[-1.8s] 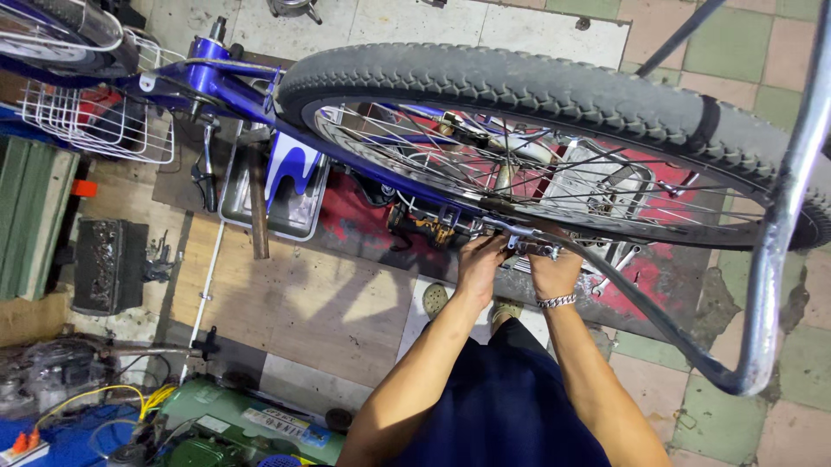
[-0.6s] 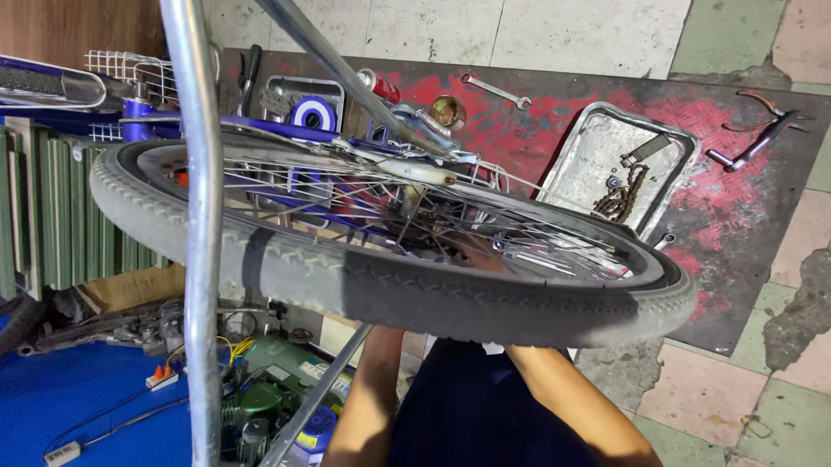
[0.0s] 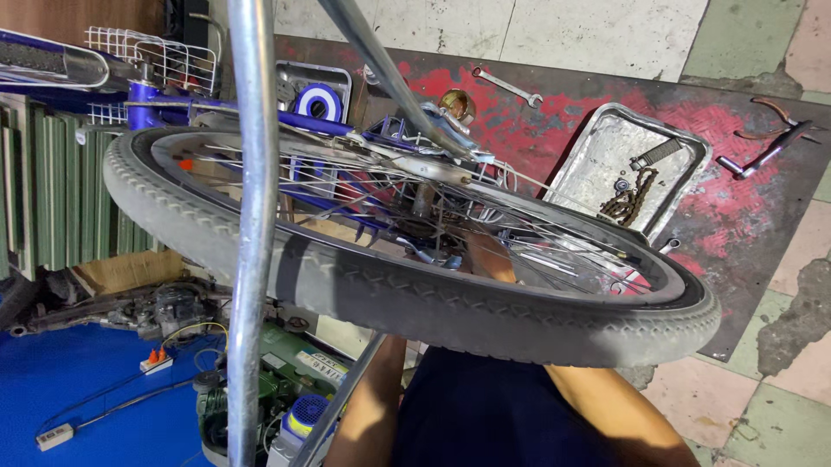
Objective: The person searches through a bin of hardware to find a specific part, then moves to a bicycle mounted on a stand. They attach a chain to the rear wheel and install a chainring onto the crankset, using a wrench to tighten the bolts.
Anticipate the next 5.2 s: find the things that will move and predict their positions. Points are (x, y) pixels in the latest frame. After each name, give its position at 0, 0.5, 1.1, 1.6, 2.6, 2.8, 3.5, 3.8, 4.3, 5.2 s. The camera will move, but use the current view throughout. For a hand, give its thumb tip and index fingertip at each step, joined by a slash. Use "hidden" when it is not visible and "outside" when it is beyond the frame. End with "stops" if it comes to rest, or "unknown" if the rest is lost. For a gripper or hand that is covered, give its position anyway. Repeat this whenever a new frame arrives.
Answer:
right hand: (450, 259)/(452, 227) (447, 258)/(449, 226) (447, 263)/(448, 235) (447, 268)/(448, 243) (448, 266)/(449, 246) (448, 265)/(450, 247) (447, 267)/(447, 252) (454, 254)/(460, 240) (440, 322)/(466, 279) outside

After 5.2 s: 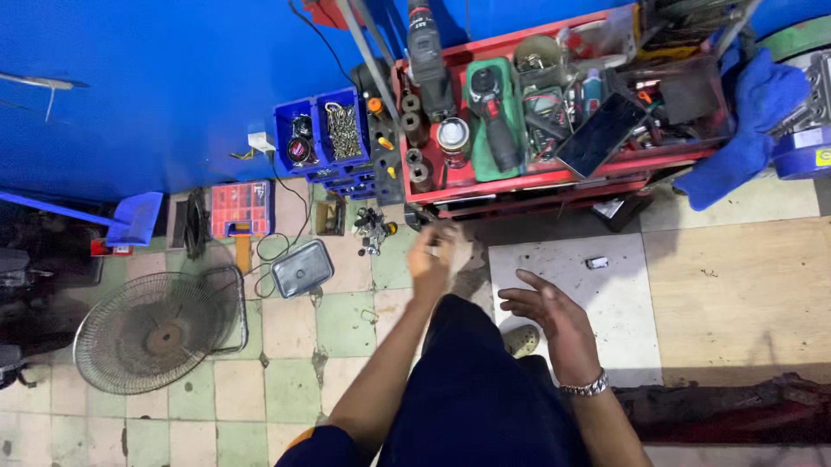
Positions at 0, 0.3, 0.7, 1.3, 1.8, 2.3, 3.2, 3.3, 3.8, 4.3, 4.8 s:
dark-handled screwdriver: hidden (351, 157) (340, 105) (609, 388) outside outside hidden hidden hidden hidden hidden
left hand: (447, 233)/(447, 229) (360, 153)/(355, 148) (348, 99)/(345, 95) (635, 381)/(636, 374) outside outside outside outside outside outside outside
right hand: (548, 288)/(517, 276) (471, 265)/(461, 256) (423, 252)/(421, 246) (581, 409)/(568, 399) outside outside outside outside outside outside outside

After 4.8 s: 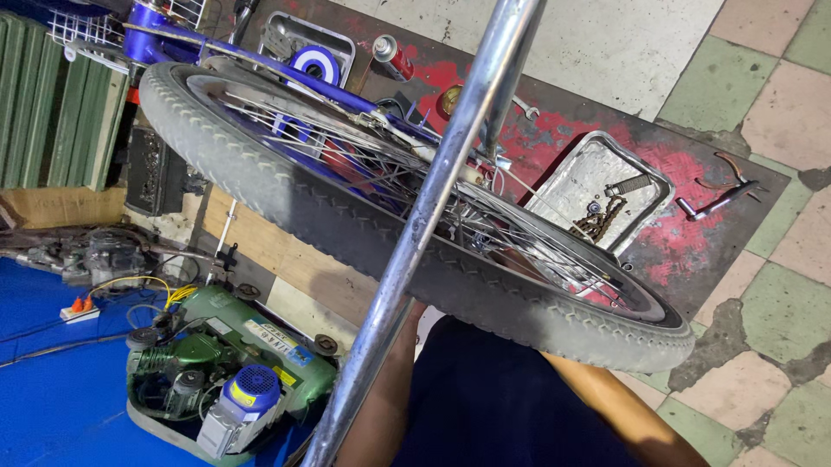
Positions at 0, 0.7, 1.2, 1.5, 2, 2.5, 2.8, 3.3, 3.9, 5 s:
left hand: (412, 247)/(425, 229) (413, 245)/(426, 226) (415, 248)/(427, 228) (417, 249)/(428, 229) (427, 253)/(435, 232) (470, 280)/(460, 270) (461, 263)/(452, 241) (466, 263)/(464, 245) (470, 263)/(470, 250) (485, 267)/(481, 265)
right hand: (498, 282)/(497, 272) (497, 277)/(497, 267) (503, 277)/(504, 268) (513, 276)/(514, 268) (524, 271)/(524, 263) (523, 270)/(524, 264) (515, 282)/(516, 275) (522, 284)/(523, 279) (532, 276)/(533, 271) (507, 285)/(506, 282)

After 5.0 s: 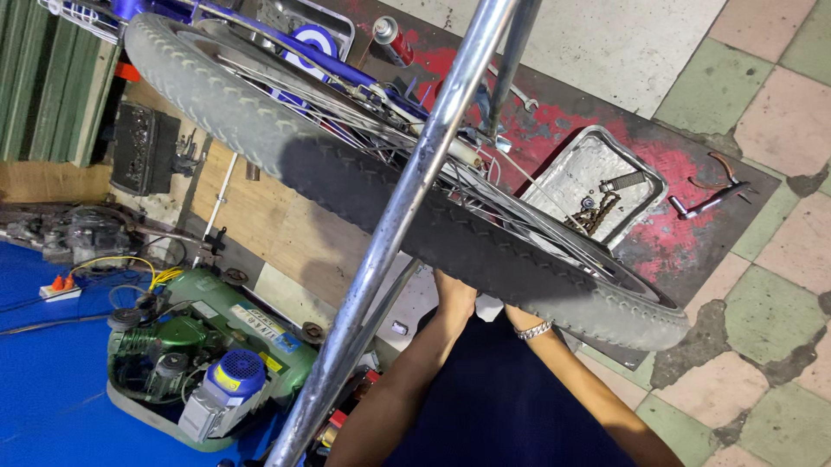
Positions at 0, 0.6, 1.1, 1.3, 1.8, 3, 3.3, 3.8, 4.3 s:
left hand: (479, 253)/(475, 250) (483, 258)/(476, 250) (488, 259)/(480, 252) (486, 255)/(473, 245) (484, 255)/(483, 246) (476, 250)/(467, 240) (473, 245)/(469, 237) (474, 247)/(470, 242) (454, 258)/(453, 252)
right hand: (500, 273)/(499, 271) (508, 272)/(508, 271) (499, 266)/(498, 266) (503, 270)/(502, 270) (493, 267)/(493, 266) (502, 265)/(498, 269) (506, 276)/(505, 261) (505, 271)/(499, 265) (528, 296)/(523, 288)

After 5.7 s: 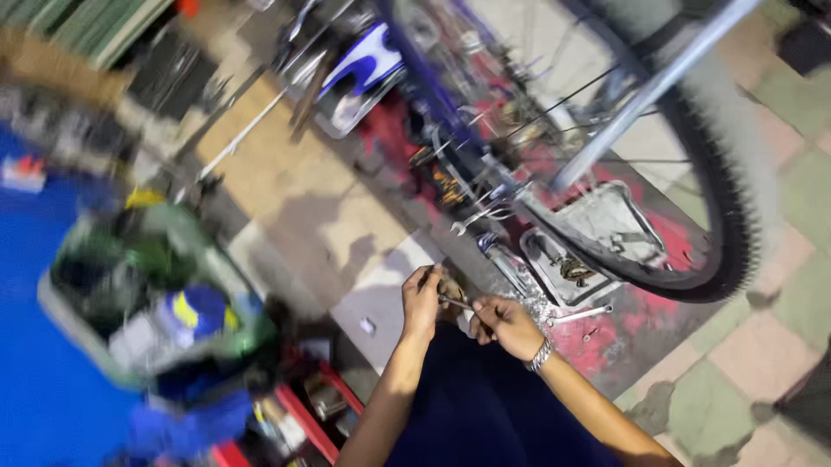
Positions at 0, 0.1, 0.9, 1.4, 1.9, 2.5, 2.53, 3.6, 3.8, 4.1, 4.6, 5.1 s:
black chainring with crank arm: hidden hidden hidden hidden hidden hidden hidden hidden hidden hidden (357, 58) (264, 74)
wooden-handled hammer: (309, 97) (309, 97) (309, 97) (309, 97) (309, 97) (309, 97) (309, 97) (319, 38) (331, 58) (327, 45) (338, 43) (327, 36)
blue and white chain guard: (364, 62) (364, 62) (364, 62) (364, 62) (364, 62) (364, 62) (364, 62) (364, 62) (383, 49) (369, 34) (369, 29) (360, 24)
dark-handled screwdriver: (454, 302) (449, 323) outside outside hidden hidden hidden hidden hidden hidden hidden hidden
left hand: (438, 267)/(444, 275) (433, 299)/(440, 308) outside outside outside (309, 320)/(312, 290) (304, 298)/(310, 273) (314, 84)/(306, 69) (321, 89)/(323, 84) (329, 66)/(331, 69) (362, 61)/(362, 63) (254, 88)/(255, 91)
right hand: (476, 304)/(472, 318) (471, 322)/(466, 325) outside outside outside (357, 287)/(341, 296) (347, 278)/(331, 287) (326, 91)/(330, 99) (324, 75)/(329, 83) (321, 55)/(326, 65) (337, 47)/(336, 58) (324, 48)/(324, 59)

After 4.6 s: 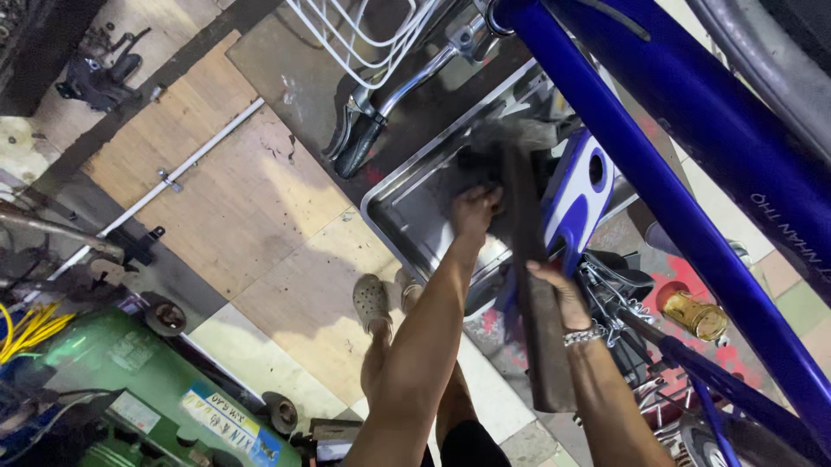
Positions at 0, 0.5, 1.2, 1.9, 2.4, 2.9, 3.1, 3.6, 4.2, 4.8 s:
black chainring with crank arm: (486, 175) (373, 296) outside outside outside outside outside outside outside outside
wooden-handled hammer: (532, 253) (512, 235) (461, 278) stops
blue and white chain guard: (571, 201) (570, 207) (614, 313) stops
left hand: (498, 190)/(495, 188) (364, 346)/(361, 343) outside outside unknown
right hand: (532, 265)/(516, 269) (500, 253)/(484, 255) outside outside outside outside outside outside outside outside

